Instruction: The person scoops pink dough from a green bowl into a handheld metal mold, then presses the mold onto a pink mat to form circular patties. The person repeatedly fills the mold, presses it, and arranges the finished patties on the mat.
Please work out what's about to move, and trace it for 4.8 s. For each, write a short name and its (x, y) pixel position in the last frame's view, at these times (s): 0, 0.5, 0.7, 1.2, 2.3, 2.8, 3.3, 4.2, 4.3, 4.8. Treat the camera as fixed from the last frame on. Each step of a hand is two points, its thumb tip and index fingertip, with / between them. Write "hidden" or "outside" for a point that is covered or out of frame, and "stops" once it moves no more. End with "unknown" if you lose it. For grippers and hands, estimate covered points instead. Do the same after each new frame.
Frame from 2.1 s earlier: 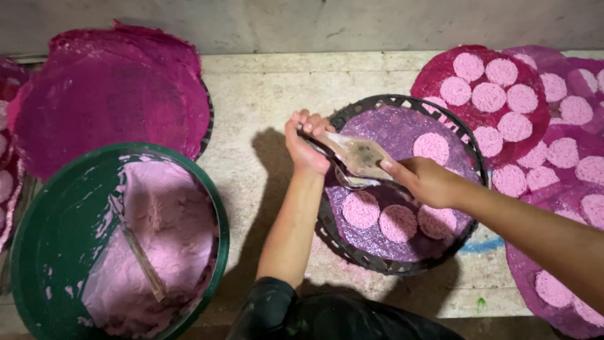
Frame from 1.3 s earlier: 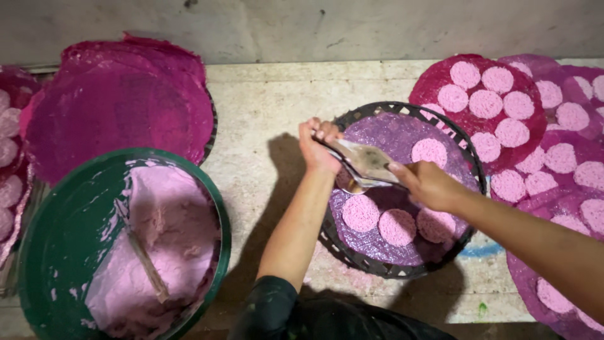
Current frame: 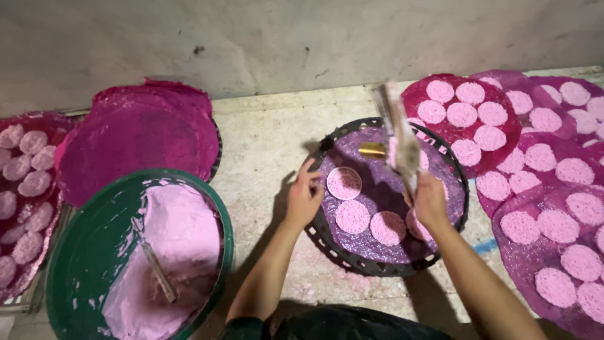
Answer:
handheld dough press with brass nozzle: (400, 149) (488, 198) (524, 222) (462, 261) outside (43, 317) (51, 318) (26, 317) (54, 304) (31, 305)
small white ring mold: (343, 183) (347, 179) (374, 177) (381, 191) stops
wooden-handled dough knife: (155, 264) (155, 264) (155, 264) (155, 264) hidden (143, 250) (137, 251) (98, 281) (122, 264) (94, 271)
left hand: (321, 186)/(309, 158) (346, 200)/(348, 150) (367, 200)/(374, 148) (419, 257)/(441, 203) outside (71, 323)/(67, 322) (79, 317)/(69, 315) (55, 309)/(8, 287) (85, 304)/(50, 277) (51, 308)/(41, 287)
right hand: (422, 171)/(406, 187) (506, 236)/(470, 243) (543, 264)/(505, 252) (475, 307)/(475, 283) (119, 269)/(98, 280) (147, 269)/(158, 257) (151, 264)/(146, 248) (87, 290)/(86, 285) (111, 271)/(110, 261) (100, 277)/(95, 269)

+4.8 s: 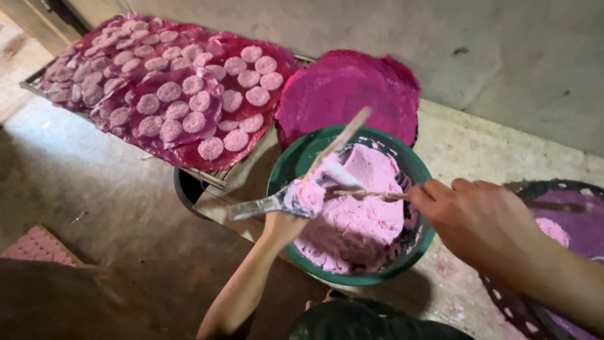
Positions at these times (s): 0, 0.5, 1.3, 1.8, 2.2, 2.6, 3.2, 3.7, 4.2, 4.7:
handheld dough press with brass nozzle: (307, 192) (325, 204) (297, 190) (311, 173) (312, 177) (324, 207) (314, 201) (294, 166) (312, 171) (280, 153)
wooden-handled dough knife: (396, 195) (420, 203) (375, 196) (368, 195) (385, 203) (421, 222) (441, 214) (355, 227) (383, 190) (381, 192)
left hand: (320, 203)/(317, 182) (335, 217)/(339, 195) (301, 184)/(303, 168) (325, 188)/(314, 163) (316, 176)/(290, 148) (328, 209)/(329, 183) (313, 205)/(312, 172) (306, 174)/(296, 151) (314, 182)/(289, 138) (287, 167)/(264, 136)
right hand: (440, 207)/(426, 198) (374, 221)/(369, 213) (403, 215)/(392, 194) (377, 211)/(368, 188) (401, 218)/(388, 206) (368, 235)/(357, 218) (376, 227)/(368, 212) (360, 232)/(348, 212) (394, 202)/(381, 194) (395, 204)/(375, 197)

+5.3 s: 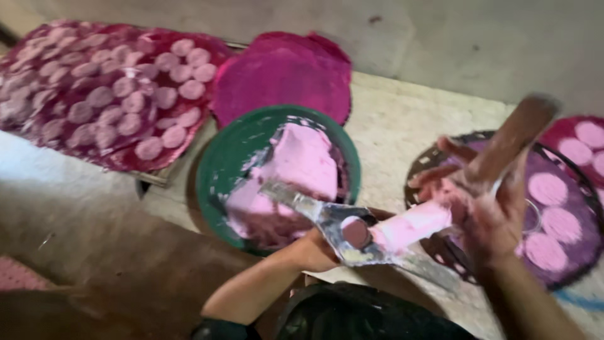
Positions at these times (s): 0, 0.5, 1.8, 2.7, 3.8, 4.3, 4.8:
handheld dough press with brass nozzle: (377, 231) (526, 284) (593, 195) (579, 186) (597, 196) outside outside
small white ring mold: (527, 216) (527, 216) (527, 216) (527, 216) (527, 216) (519, 219) (514, 178)
wooden-handled dough knife: (286, 194) (285, 208) stops
left hand: (368, 255)/(376, 225) (542, 308)/(549, 267) (521, 132)/(534, 136) (520, 119)/(533, 126) (544, 135)/(553, 148) (538, 238)/(529, 185) (510, 192)/(505, 190)
right hand: (478, 205)/(484, 150) (546, 311)/(563, 290) outside outside/(597, 225) outside/(599, 241) outside outside

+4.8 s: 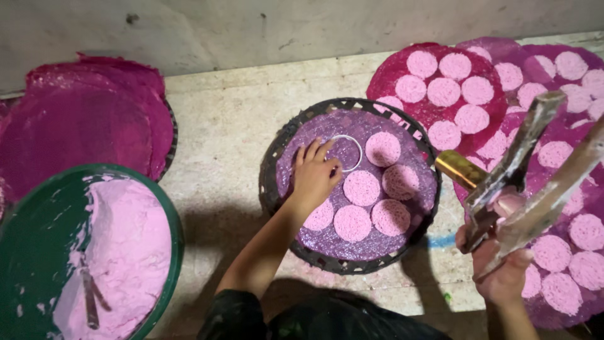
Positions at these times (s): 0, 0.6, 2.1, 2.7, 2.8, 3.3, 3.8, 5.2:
handheld dough press with brass nozzle: (514, 198) (363, 150) (355, 131) (374, 132) (391, 129) (456, 158) (485, 166) outside
small white ring mold: (343, 153) (342, 155) (342, 155) (342, 155) (348, 153) (349, 154) (357, 122) (360, 122)
left hand: (340, 171)/(337, 168) (281, 95)/(304, 105) (288, 91)/(301, 102) (340, 129)/(339, 118) (346, 175)/(352, 118) (347, 176)/(349, 129) (354, 146)/(354, 96) outside
right hand: (525, 254)/(486, 215) (400, 158)/(412, 189) (381, 132)/(392, 148) (409, 151)/(401, 163) (431, 159)/(406, 156) (479, 196)/(442, 194) (503, 208)/(460, 205) outside

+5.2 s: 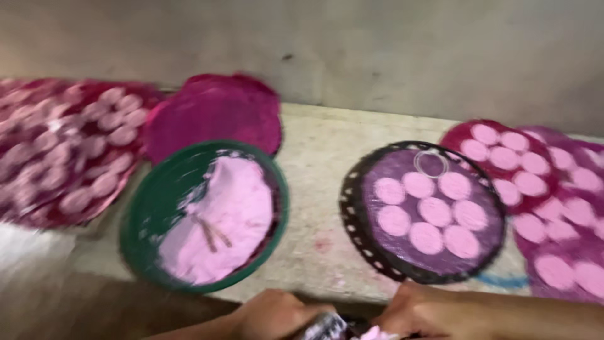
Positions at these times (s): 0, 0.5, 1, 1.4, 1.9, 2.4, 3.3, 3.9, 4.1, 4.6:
handheld dough press with brass nozzle: (344, 330) (139, 270) (99, 247) (102, 248) (69, 234) (142, 223) (131, 238) (141, 235) (149, 235) (96, 218)
wooden-handled dough knife: (206, 231) (210, 214) (214, 201) (204, 211) (181, 220) (216, 187) (182, 217) (203, 208) (227, 214) (182, 243)
left hand: (305, 326)/(328, 311) (130, 296)/(158, 277) (118, 244)/(93, 235) (124, 241)/(95, 233) (96, 229)/(61, 217) (164, 229)/(145, 200) (143, 248)/(137, 224) (151, 245)/(146, 214) (154, 249)/(149, 213) (116, 217)/(96, 202)
right hand: outside (205, 183)/(164, 185) (221, 206)/(215, 204) (202, 221)/(208, 216) (175, 221)/(176, 219) (163, 216)/(148, 209) (183, 219)/(182, 215) (177, 232)/(172, 224) (170, 241)/(166, 229) (175, 252)/(160, 233)

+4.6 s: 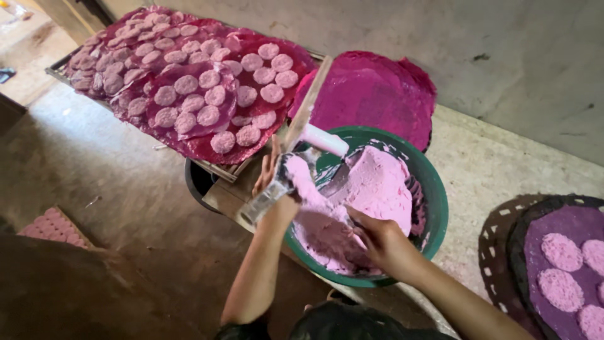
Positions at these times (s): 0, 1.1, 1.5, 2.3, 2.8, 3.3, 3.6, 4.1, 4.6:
handheld dough press with brass nozzle: (288, 168) (480, 260) outside outside outside outside outside outside outside
wooden-handled dough knife: (347, 219) (379, 187) stops
black woven tray with purple mat: (563, 269) (563, 269) (563, 269) outside outside outside stops
left hand: (305, 174)/(292, 152) (454, 282)/(468, 250) outside (530, 199)/(537, 193) (495, 260)/(479, 230) (573, 205)/(597, 200) outside (530, 171)/(545, 174) (538, 172)/(556, 176)
right hand: (358, 233)/(347, 207) outside outside outside outside outside outside outside outside

